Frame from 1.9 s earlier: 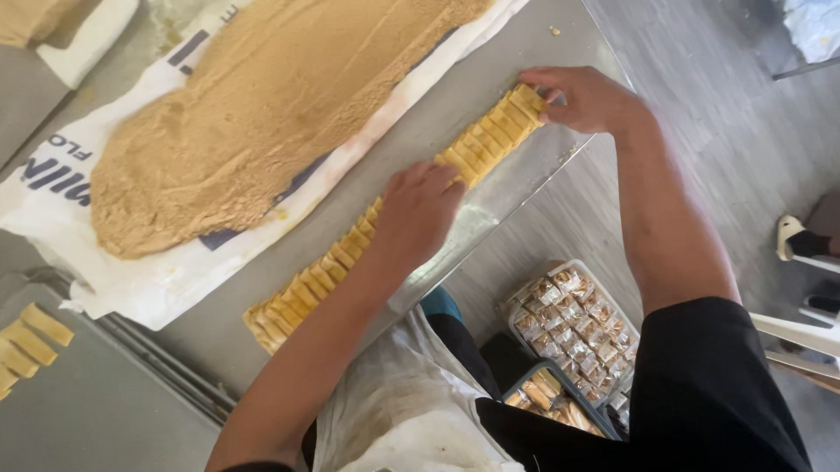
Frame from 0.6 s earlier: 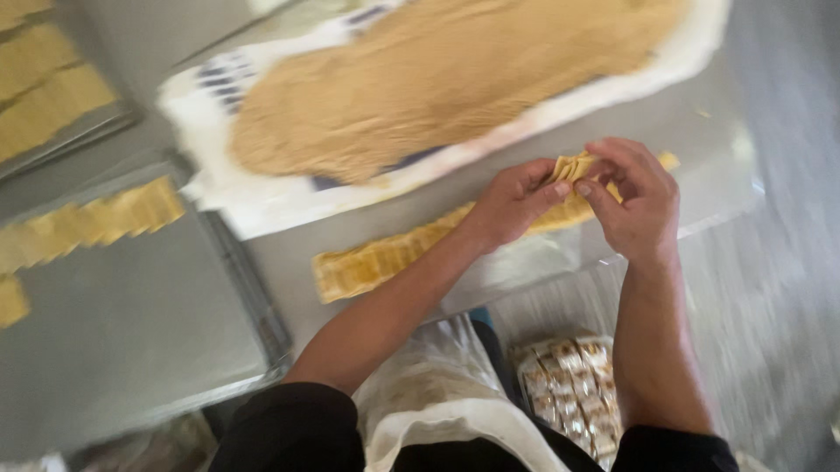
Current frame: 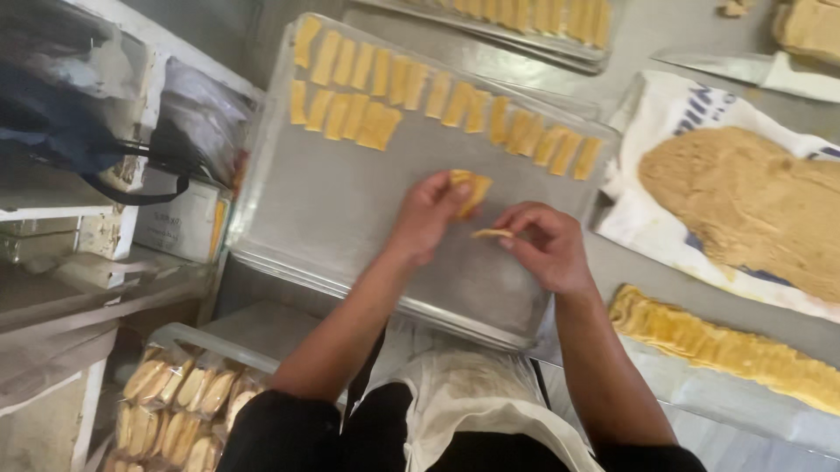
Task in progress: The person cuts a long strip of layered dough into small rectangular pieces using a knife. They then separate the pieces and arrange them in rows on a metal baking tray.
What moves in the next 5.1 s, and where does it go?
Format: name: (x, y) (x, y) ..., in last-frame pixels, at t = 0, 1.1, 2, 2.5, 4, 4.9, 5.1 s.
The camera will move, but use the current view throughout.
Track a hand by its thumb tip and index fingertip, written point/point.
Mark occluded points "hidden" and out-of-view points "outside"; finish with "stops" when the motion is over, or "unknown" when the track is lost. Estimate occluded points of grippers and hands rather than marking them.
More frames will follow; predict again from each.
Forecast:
bunch of yellow dough pieces: (469, 190) (419, 188) (418, 186) (458, 158) hidden hidden hidden
bunch of yellow dough pieces: hidden hidden hidden hidden outside outside (716, 268)
left hand: (466, 187)/(474, 185) (415, 190)/(432, 186) (407, 188)/(421, 171) (434, 188)/(441, 174) (839, 404)/outside outside (711, 279)/(714, 264)
right hand: (501, 241)/(508, 232) (435, 168)/(443, 153) (449, 154)/(458, 135) (464, 160)/(474, 145) outside outside (729, 287)/(756, 272)

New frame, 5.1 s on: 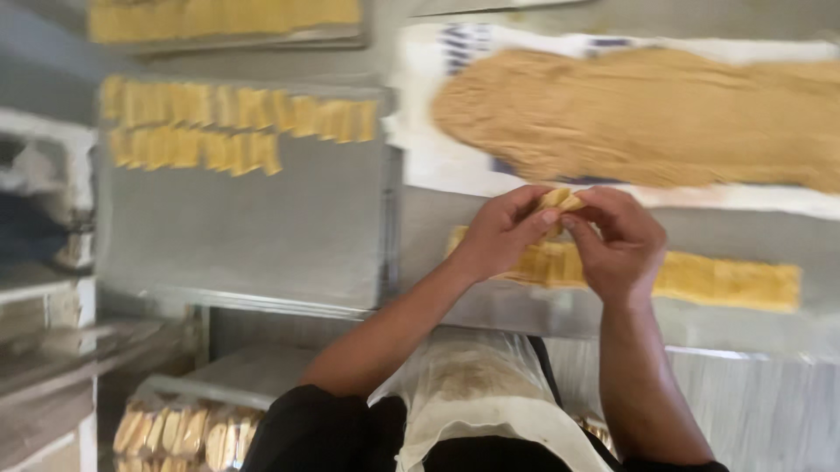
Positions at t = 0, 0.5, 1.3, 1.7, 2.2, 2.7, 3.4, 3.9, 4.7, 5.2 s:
bunch of yellow dough pieces: (560, 202) (198, 179) (229, 158) (238, 167) (246, 159) (255, 162) (256, 158) (236, 119) (194, 115) (84, 195)
left hand: (552, 214)/(563, 198) (323, 189)/(334, 179) (333, 188)/(352, 171) (340, 191)/(358, 179) (333, 189)/(354, 172) (342, 193)/(362, 178) (355, 189)/(358, 189) (337, 171)/(339, 159) (299, 177)/(300, 161) (167, 214)/(162, 211)
right hand: (570, 217)/(583, 195) (332, 206)/(332, 199) (340, 164)/(339, 140) (344, 193)/(344, 181) (361, 154)/(360, 136) (369, 161)/(372, 137) (368, 195)/(365, 189) (393, 157)/(392, 139) (402, 185)/(401, 174) (401, 158)/(396, 150)

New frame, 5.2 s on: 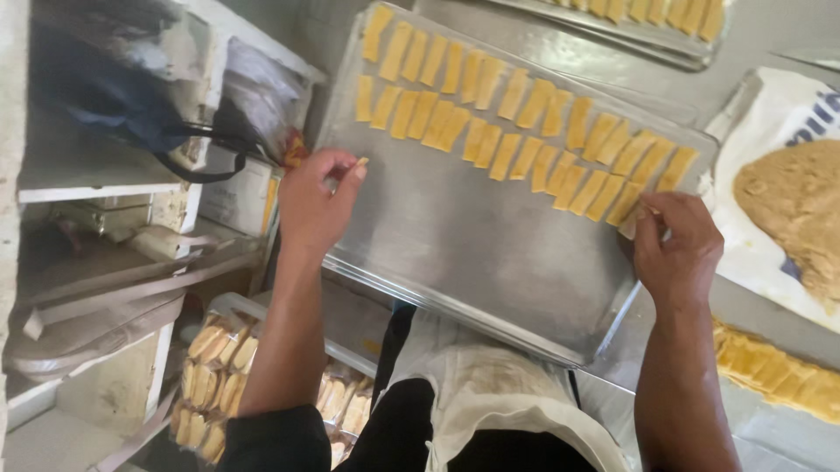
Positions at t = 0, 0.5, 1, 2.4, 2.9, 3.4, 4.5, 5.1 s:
bunch of yellow dough pieces: (361, 163) (352, 124) (341, 112) hidden hidden (312, 109) stops
bunch of yellow dough pieces: hidden hidden hidden outside outside outside (333, 152) (317, 143)
left hand: (360, 171)/(352, 163) (347, 126)/(335, 122) (329, 148)/(329, 135) outside outside outside (336, 146)/(344, 132) (313, 139)/(331, 123)
right hand: (644, 208)/(644, 198) (637, 236)/(641, 231) (660, 258)/(666, 251) outside outside outside (360, 167)/(360, 155) (336, 136)/(342, 116)

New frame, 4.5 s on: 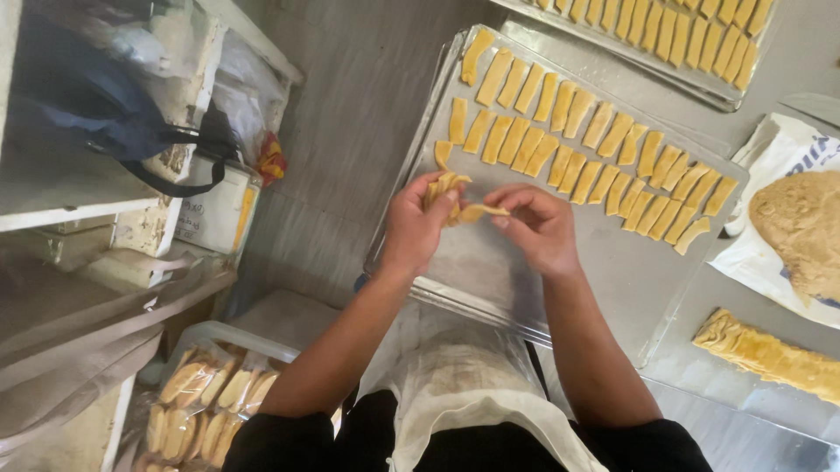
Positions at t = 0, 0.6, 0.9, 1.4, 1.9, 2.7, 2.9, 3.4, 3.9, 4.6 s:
bunch of yellow dough pieces: (448, 194) (445, 189) (449, 192) (457, 206) (474, 208) (498, 213) (510, 213) (527, 185) hidden hidden
left hand: (457, 190)/(457, 173) (446, 187)/(454, 167) (453, 196)/(459, 177) (458, 195)/(467, 186) (471, 201)/(487, 189) (491, 218)/(501, 197) (504, 215)/(511, 185) (523, 197)/(529, 182) (630, 194)/(630, 179) outside
right hand: (495, 216)/(497, 205) (468, 184)/(473, 163) (483, 180)/(494, 157) (485, 225)/(498, 216) (492, 196)/(500, 174) (529, 178)/(544, 162) (523, 200)/(529, 180) (530, 192)/(535, 183) (746, 300)/(750, 290) outside

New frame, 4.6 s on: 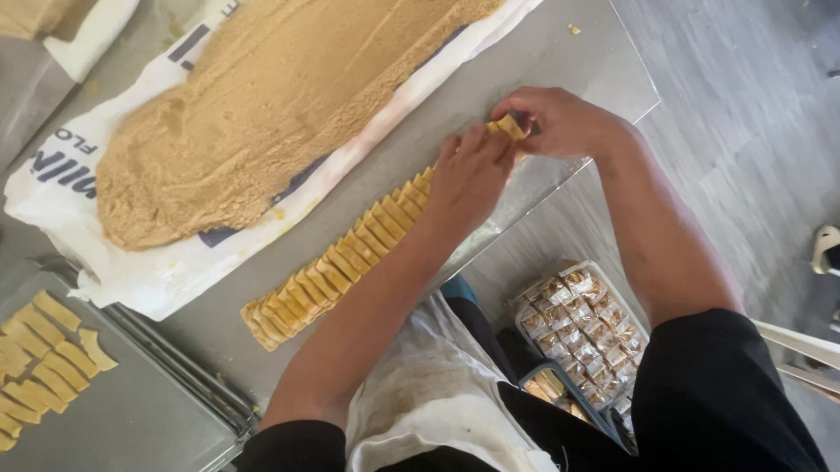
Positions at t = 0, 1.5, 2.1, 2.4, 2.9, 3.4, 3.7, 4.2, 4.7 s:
bunch of yellow dough pieces: (509, 130) (96, 415) outside outside outside outside outside outside hidden
left hand: (502, 169)/(510, 151) (93, 426)/(83, 394) outside outside outside outside outside outside/(57, 468) outside/(28, 468)
right hand: (516, 147)/(494, 116) (166, 384)/(152, 375) outside outside outside outside outside outside/(29, 460) (48, 465)/(36, 453)

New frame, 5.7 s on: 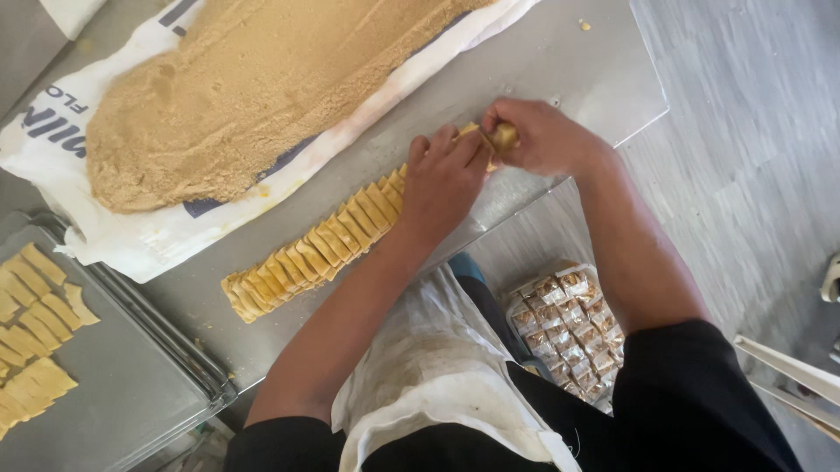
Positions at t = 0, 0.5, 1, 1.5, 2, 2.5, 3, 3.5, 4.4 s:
bunch of yellow dough pieces: (501, 138) (416, 218) (89, 370) outside (54, 443) (81, 443) (188, 360) (140, 388) outside
left hand: (486, 170)/(483, 153) (433, 207)/(445, 173) (222, 301)/(217, 274) (96, 416)/(94, 386) (140, 380)/(155, 353) (158, 377)/(172, 349) (203, 333)/(225, 312) (184, 350)/(204, 334) outside
right hand: (496, 159)/(490, 131) (448, 229)/(448, 188) (217, 302)/(204, 293) (81, 384)/(55, 373) (129, 362)/(122, 343) (159, 369)/(153, 344) (247, 283)/(244, 261) (219, 320)/(212, 297) (136, 325)/(132, 314)

